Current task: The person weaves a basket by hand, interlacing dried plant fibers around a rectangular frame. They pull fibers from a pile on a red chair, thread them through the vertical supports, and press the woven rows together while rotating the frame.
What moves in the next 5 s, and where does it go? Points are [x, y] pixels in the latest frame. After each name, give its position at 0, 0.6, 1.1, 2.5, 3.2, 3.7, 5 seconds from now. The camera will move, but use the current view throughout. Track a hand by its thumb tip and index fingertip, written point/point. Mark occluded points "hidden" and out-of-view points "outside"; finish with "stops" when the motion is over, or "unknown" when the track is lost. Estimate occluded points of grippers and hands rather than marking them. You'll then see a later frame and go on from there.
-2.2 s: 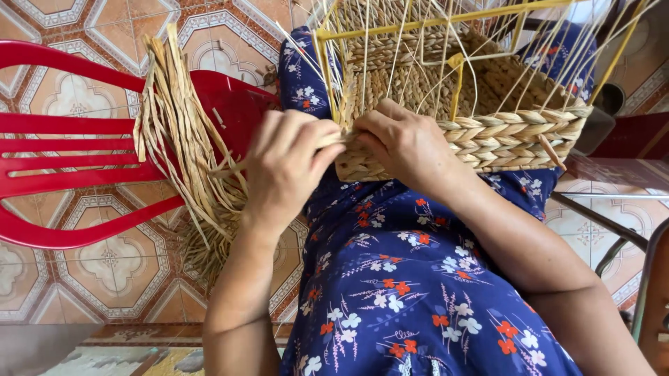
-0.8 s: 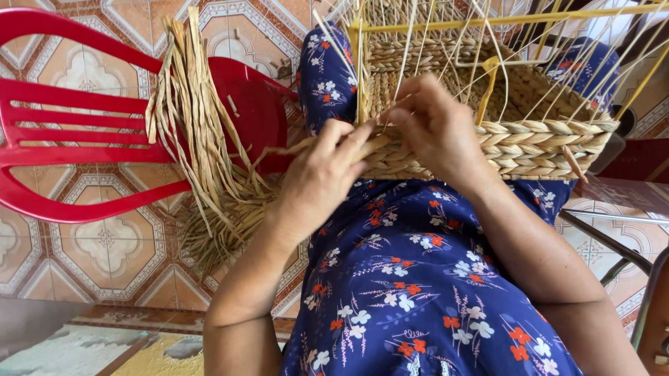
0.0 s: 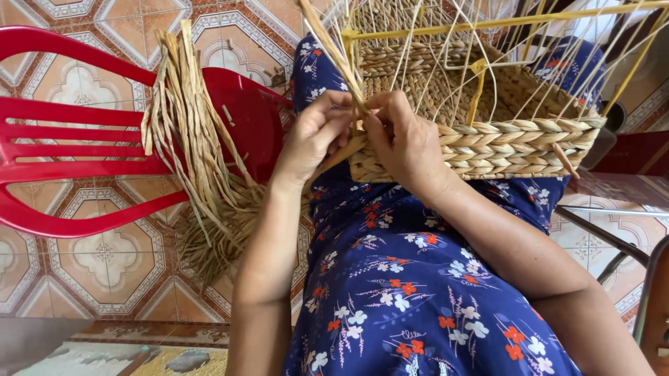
woven basket with yellow frame: [470, 99] [470, 99] [464, 91] [465, 76] [434, 79] [435, 72] [421, 72]
dried fiber strand: [332, 52] [386, 43] [283, 127] [476, 192] [497, 118] [491, 105] [457, 76]
dried fiber strand: [334, 159] [341, 166] [336, 154] [501, 187] [476, 134] [473, 128] [421, 141]
left hand: [349, 116]/[355, 108] [341, 129]/[344, 117] [316, 152]/[337, 159] [262, 26]/[269, 19] [306, 87]/[305, 74] [337, 68]/[327, 38] [588, 48]/[594, 0]
right hand: [370, 117]/[376, 104] [382, 117]/[370, 106] [373, 122]/[363, 88] outside [570, 94]/[578, 66] [560, 88]/[565, 66] [558, 78]/[555, 72]

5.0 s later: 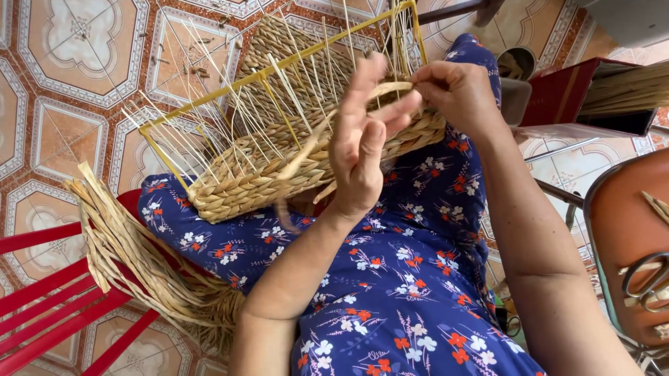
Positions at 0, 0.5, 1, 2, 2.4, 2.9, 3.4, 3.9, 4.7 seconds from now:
woven basket with yellow frame: [298, 131] [300, 129] [294, 131] [301, 125] [308, 123] [330, 118] [346, 117] [353, 121] [311, 126]
dried fiber strand: [314, 141] [315, 154] [362, 57] [352, 118] [342, 129] [364, 119] [383, 121] [394, 121] [298, 149]
dried fiber strand: [329, 189] hidden hidden [385, 125] [367, 136] [362, 163] [376, 166] [379, 169] [344, 180]
dried fiber strand: hidden hidden hidden hidden hidden hidden hidden [125, 231] [233, 137]
left hand: [375, 113]/[367, 58] [400, 123]/[385, 105] [327, 66]/[370, 89] [372, 122]/[361, 102] [355, 150]/[353, 125] [183, 227]/[188, 215] [134, 256]/[131, 252] [144, 254]/[139, 253] [234, 206]/[240, 195]
right hand: [419, 84]/[414, 79] [421, 74]/[422, 70] [405, 98]/[406, 88] [406, 87]/[407, 83] [422, 77]/[417, 74] [458, 76]/[456, 80] [476, 86]/[466, 85] [481, 84]/[473, 83] [308, 190]/[287, 147]

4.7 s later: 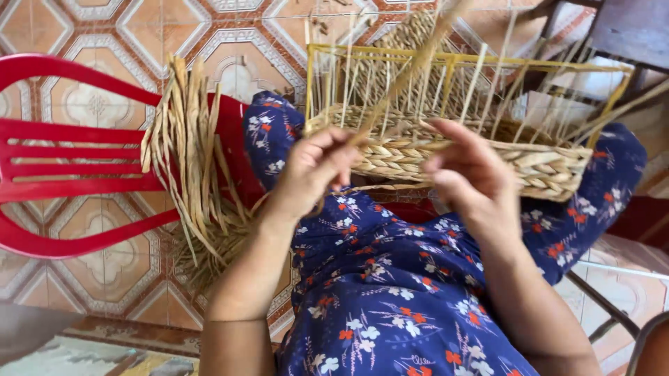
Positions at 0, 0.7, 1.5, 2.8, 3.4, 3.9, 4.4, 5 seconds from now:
woven basket with yellow frame: [450, 125] [450, 125] [450, 125] [428, 124] [429, 121] [435, 112] [423, 117] [432, 112]
dried fiber strand: [502, 144] [502, 144] [502, 144] [483, 120] [492, 105] [470, 101] [458, 109] hidden
dried fiber strand: [392, 92] [394, 166] [377, 182] [364, 178] [375, 179] [480, 134] [462, 64] [425, 61]
left hand: [353, 152]/[362, 146] [352, 182]/[356, 172] [474, 147]/[484, 131] [528, 141]/[526, 136] [526, 145]/[529, 136] [491, 144]/[490, 139] [516, 123]/[528, 118] [481, 135]/[474, 128]
right hand: [436, 172]/[439, 125] [507, 134]/[510, 119] [487, 151]/[507, 135] [555, 155]/[562, 154] [564, 131]/[569, 134] [550, 137]/[555, 121] [534, 128]/[536, 123] [524, 134]/[522, 124]

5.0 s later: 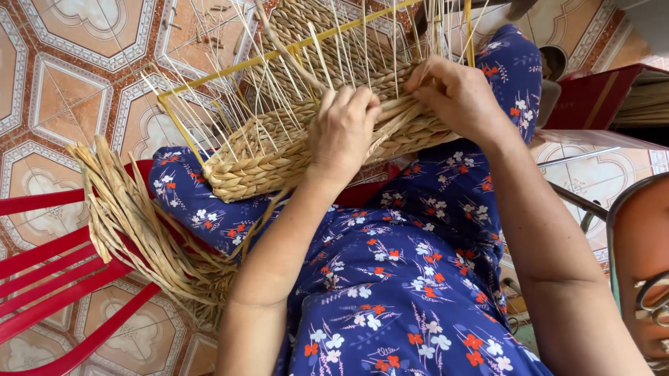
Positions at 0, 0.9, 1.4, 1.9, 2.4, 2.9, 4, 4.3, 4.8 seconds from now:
dried fiber strand: [293, 63] [268, 64] [299, 41] [267, 100] [301, 158] [300, 144] [253, 155] [254, 157] [254, 167]
left hand: [382, 110]/[372, 106] [386, 108]/[377, 98] [389, 67]/[391, 63] [374, 106]/[353, 61] [276, 177]/[273, 171] [279, 149]/[268, 149] [381, 121]/[370, 110] [387, 85]/[379, 90] [347, 111]/[363, 85]
right hand: [420, 94]/[415, 84] [400, 106]/[395, 93] [406, 96]/[410, 86] [401, 100]/[394, 96] [398, 96]/[403, 91] [397, 95]/[401, 83] [390, 96]/[393, 87] [398, 92]/[400, 88] [381, 100]/[383, 97]

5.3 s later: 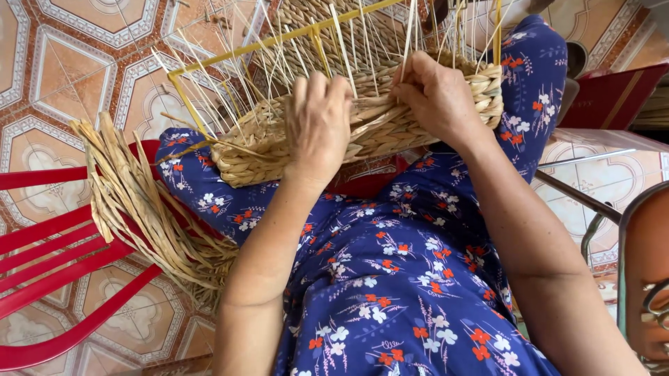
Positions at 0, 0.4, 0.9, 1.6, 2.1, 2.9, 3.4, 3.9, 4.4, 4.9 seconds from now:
dried fiber strand: [261, 155] [271, 164] [320, 132] [293, 35] [253, 79] [251, 143] [296, 137] [292, 129] [269, 147] [261, 140]
left hand: [355, 108]/[345, 104] [375, 113]/[375, 109] [311, 143]/[310, 149] [372, 56]/[375, 70] [357, 113]/[349, 75] [174, 174]/[136, 151] [263, 105]/[246, 78] [243, 122]/[267, 130] [357, 156]/[336, 128] [357, 106]/[342, 97]
right hand: [395, 87]/[400, 81] [402, 82]/[403, 72] [388, 118]/[377, 95] [390, 92]/[396, 88] [386, 102]/[378, 90] [386, 93]/[385, 75] [386, 96]/[384, 85] [386, 88]/[386, 84] [387, 89]/[382, 70] [373, 108]/[367, 92]

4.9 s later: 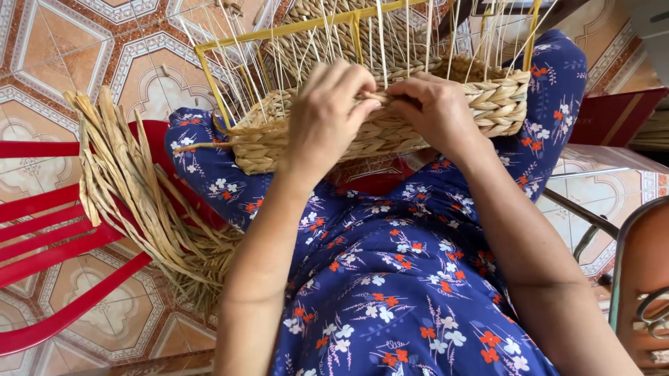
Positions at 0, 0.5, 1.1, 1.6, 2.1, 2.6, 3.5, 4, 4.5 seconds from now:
woven basket with yellow frame: [376, 84] [368, 85] [374, 87] [372, 94] [377, 104] [357, 106] [379, 98] [382, 94] [382, 91]
dried fiber strand: [277, 127] [289, 123] [287, 130] [288, 150] [335, 168] [341, 167] [322, 157] hidden hidden
dried fiber strand: hidden hidden hidden hidden hidden [138, 190] [303, 178] [261, 168] [271, 152]
left hand: [381, 100]/[369, 89] [391, 70]/[395, 74] [374, 116]/[366, 110] [317, 141]/[312, 140] [89, 191]/[78, 182] [156, 195]/[155, 190] [296, 181]/[293, 176] [370, 137]/[372, 119] [393, 107]/[388, 102]
right hand: [393, 105]/[390, 89] [403, 91]/[401, 86] [397, 98]/[396, 91] [393, 96]/[394, 89] [430, 98]/[429, 79] [448, 105]/[447, 95] [415, 165]/[430, 156] [410, 104]/[414, 79] [414, 119]/[425, 118]

